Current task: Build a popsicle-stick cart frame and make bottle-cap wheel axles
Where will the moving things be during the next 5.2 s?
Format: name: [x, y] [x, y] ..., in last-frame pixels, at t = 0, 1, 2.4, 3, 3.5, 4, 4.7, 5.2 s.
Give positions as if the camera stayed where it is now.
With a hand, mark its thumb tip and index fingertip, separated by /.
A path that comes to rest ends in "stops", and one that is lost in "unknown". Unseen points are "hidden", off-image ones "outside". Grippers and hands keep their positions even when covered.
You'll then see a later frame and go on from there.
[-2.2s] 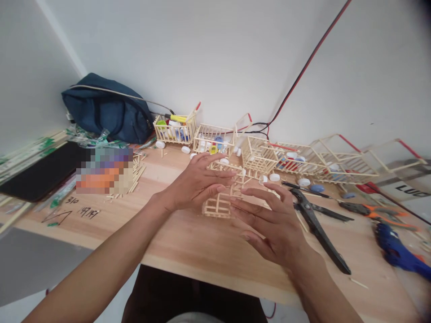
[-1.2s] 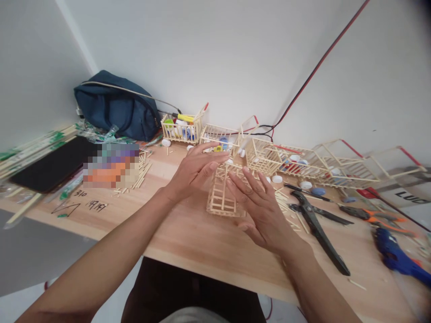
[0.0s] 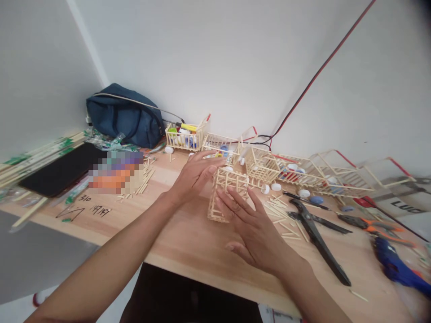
wooden stick basket frame: [226, 194] [226, 194] [226, 194] [226, 194] [226, 194] [226, 194] [231, 196] [237, 197]
left hand: [215, 167]/[229, 161] [212, 164]/[226, 160] [251, 208]/[250, 181] [235, 252]/[251, 221] [239, 257]/[245, 220] [204, 197]/[204, 178] [221, 190]/[219, 175] [231, 195]/[227, 175]
right hand: [221, 247]/[216, 202] [220, 245]/[215, 201] [280, 197]/[270, 174] [257, 212]/[245, 182] [237, 206]/[225, 182] [249, 227]/[234, 189] [257, 191]/[237, 198] [259, 192]/[242, 200]

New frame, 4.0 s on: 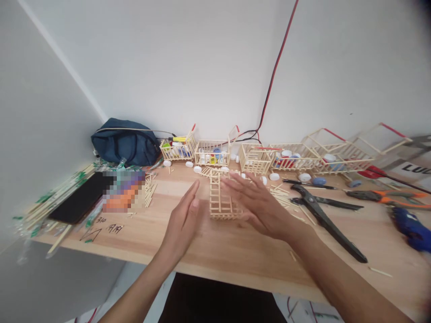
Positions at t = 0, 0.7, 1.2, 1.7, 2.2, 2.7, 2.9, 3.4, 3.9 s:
left hand: [197, 199]/[197, 182] [213, 190]/[212, 177] [221, 193]/[218, 176] [227, 199]/[226, 184] [227, 199]/[222, 177] [224, 194]/[209, 174] [226, 194]/[209, 172] [227, 191]/[213, 171] [225, 196]/[218, 178]
right hand: [239, 218]/[222, 186] [248, 185]/[235, 195] [250, 185]/[239, 196] [244, 191]/[247, 206] [244, 191]/[239, 195] [241, 195]/[242, 174] [237, 199]/[243, 171] [238, 197]/[239, 176] [237, 196]/[232, 185]

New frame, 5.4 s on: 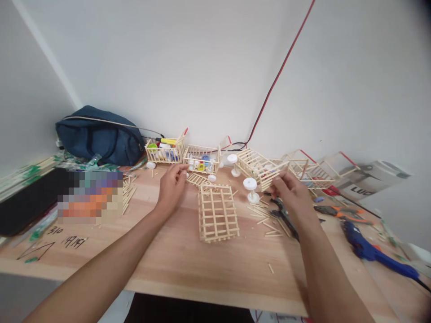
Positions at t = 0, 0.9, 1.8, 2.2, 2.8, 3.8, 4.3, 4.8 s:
empty stick cart with white wheels: [256, 170] [256, 170] [255, 166] [255, 167] [254, 167] [241, 169] [235, 169] [235, 169]
right hand: [272, 177]/[272, 182] [261, 186]/[265, 186] [263, 181]/[264, 183] [269, 180]/[268, 180] [270, 169]/[273, 178] [262, 175]/[257, 172] [257, 188]/[251, 187] [251, 191]/[240, 186]

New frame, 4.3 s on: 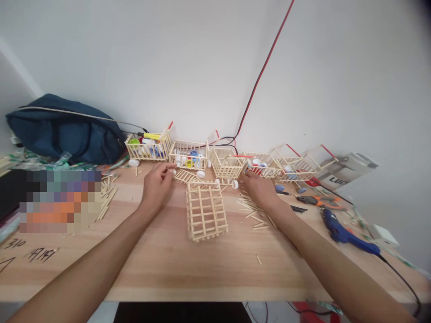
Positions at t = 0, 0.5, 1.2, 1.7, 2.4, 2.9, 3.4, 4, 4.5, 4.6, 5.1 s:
white bottle cap with green label: hidden hidden [249, 187] [239, 193] [240, 196] [238, 212] [224, 255] [227, 238] [227, 185] [223, 168] [161, 185]
left hand: [171, 170]/[177, 167] [172, 171]/[179, 168] [172, 171]/[178, 168] [171, 171]/[177, 168] [181, 170]/[185, 164] [230, 212]/[240, 212] [210, 248]/[216, 258] [121, 230]/[126, 228] [67, 188]/[85, 176] [98, 173]/[112, 162] [137, 172]/[147, 165]
right hand: [245, 183]/[240, 182] [240, 186]/[228, 181] [245, 185]/[245, 184] [236, 195]/[231, 188] [237, 195]/[234, 194] [231, 204]/[228, 182] [223, 236]/[215, 229] [220, 229]/[220, 221] [224, 179]/[220, 178] [220, 167]/[215, 168] [163, 180]/[167, 185]

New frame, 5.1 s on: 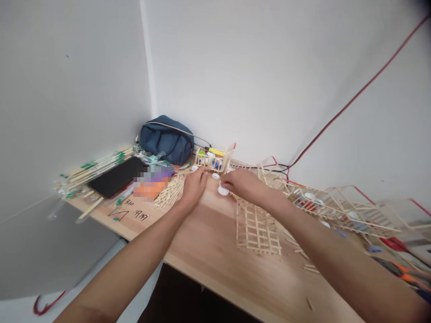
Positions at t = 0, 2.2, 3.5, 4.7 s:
white bottle cap with green label: [223, 189] [218, 198] stops
left hand: [205, 174]/[212, 170] [119, 172]/[116, 173] unknown
right hand: [225, 185]/[226, 190] [290, 266]/[291, 287] [290, 268]/[282, 273] [345, 271]/[307, 257]

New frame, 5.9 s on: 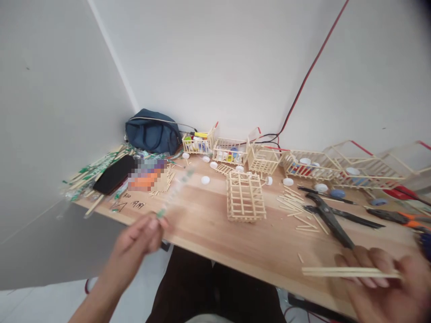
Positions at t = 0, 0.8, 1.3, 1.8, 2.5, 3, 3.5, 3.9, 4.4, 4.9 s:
pair of wooden chopsticks: hidden [299, 247] [270, 256] [234, 245] [234, 242] [244, 222] [266, 196] [276, 195] [234, 151] [222, 148]
clear and green chopstick wrapper: [175, 192] [126, 167] [126, 167] [126, 167] [126, 167] [126, 167] [126, 167] hidden hidden hidden
left hand: [159, 223]/[168, 234] [190, 202]/[190, 188] [237, 246]/[228, 265] [226, 233]/[223, 231] [238, 217]/[231, 232] [255, 200]/[240, 213] [283, 177]/[270, 188] [297, 176]/[293, 181] [241, 137]/[241, 137] [228, 136]/[228, 138]

